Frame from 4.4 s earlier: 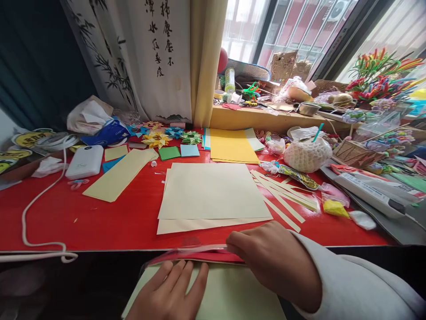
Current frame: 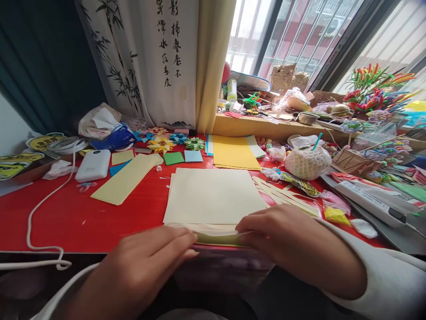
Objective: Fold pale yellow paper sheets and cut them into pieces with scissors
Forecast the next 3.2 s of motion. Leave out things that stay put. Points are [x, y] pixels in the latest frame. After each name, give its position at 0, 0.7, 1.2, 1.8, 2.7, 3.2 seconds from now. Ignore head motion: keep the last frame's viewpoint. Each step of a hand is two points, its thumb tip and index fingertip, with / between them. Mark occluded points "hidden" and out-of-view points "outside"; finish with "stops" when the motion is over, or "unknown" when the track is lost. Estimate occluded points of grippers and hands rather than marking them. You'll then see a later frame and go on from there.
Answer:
pink plastic pack of colored paper: [218, 262] [228, 248] [217, 246] [216, 244] [212, 241] [207, 260]
left hand: [186, 256]/[195, 239] [173, 214]/[176, 212] [167, 199]/[168, 198] [160, 215]/[169, 215] [195, 222]/[194, 205] [199, 241]/[192, 248]
right hand: [247, 234]/[243, 246] [270, 208]/[262, 211] [256, 215]/[250, 209] [258, 212]/[251, 208] [257, 219]/[249, 216] [255, 240]/[245, 243]

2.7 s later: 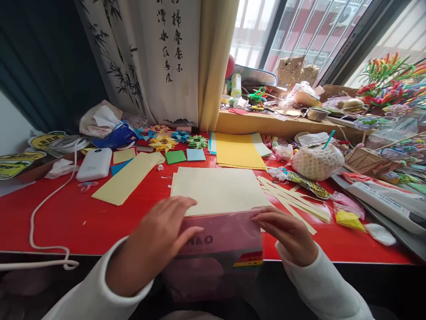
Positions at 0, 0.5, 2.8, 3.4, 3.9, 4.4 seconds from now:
pink plastic pack of colored paper: [214, 253] [209, 277] outside outside stops
pale yellow paper sheet: [218, 191] [218, 191] [218, 191] [218, 208] [233, 233] hidden
pale yellow paper sheet: [173, 185] [173, 185] [173, 185] [197, 246] [226, 238] hidden
left hand: [195, 227]/[195, 209] [200, 251]/[192, 257] [95, 162]/[87, 148] [197, 180]/[193, 175] [199, 192]/[192, 201] [207, 191]/[204, 187]
right hand: [263, 225]/[255, 222] [261, 250]/[250, 253] [265, 241]/[255, 230] [247, 256]/[235, 240] unknown

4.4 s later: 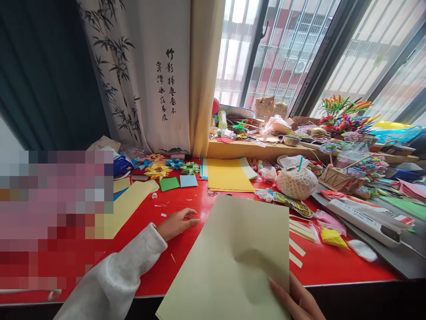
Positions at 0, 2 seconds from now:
left hand: [198, 218]/[197, 214] [148, 186]/[147, 184]

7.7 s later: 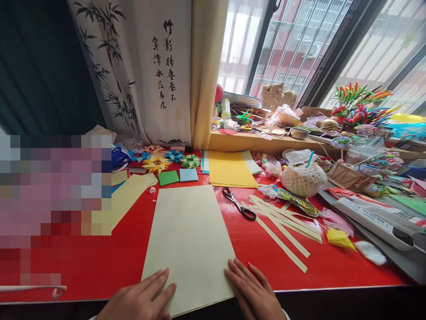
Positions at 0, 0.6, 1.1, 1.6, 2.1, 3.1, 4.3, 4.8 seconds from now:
pale yellow paper sheet: [190, 242] [190, 242] [192, 241] [202, 239] [196, 239] [195, 235] [188, 241] [188, 242]

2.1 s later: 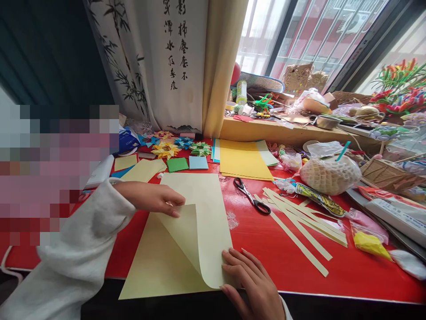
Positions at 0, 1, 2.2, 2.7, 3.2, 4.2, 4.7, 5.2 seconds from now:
left hand: [181, 214]/[172, 212] [212, 192]/[215, 189] [214, 191]/[216, 190] [215, 190]/[217, 190] [214, 190]/[217, 190] [215, 190]/[218, 191] stops
right hand: [223, 286]/[226, 270] [228, 271]/[226, 246] unknown

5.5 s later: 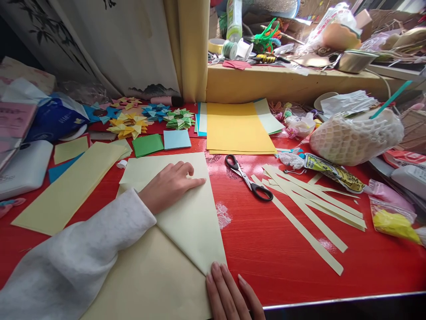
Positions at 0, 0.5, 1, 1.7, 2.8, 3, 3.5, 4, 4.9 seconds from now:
pale yellow paper sheet: [188, 213] [188, 213] [181, 210] [177, 209] [173, 214] [173, 213] [171, 214] [180, 209] [161, 252]
left hand: [192, 183]/[205, 181] [200, 203]/[205, 190] [210, 236]/[209, 197] [205, 230]/[210, 199] [190, 291]/[204, 251] [159, 260]/[170, 223] [119, 215]/[119, 187] [121, 218]/[124, 193] [101, 252]/[117, 247]
right hand: outside/[205, 276] outside/[208, 276] [190, 318]/[204, 274] [176, 315]/[189, 256] outside/[193, 264] outside/[192, 265] outside/[209, 296] outside [271, 201]/[260, 195]

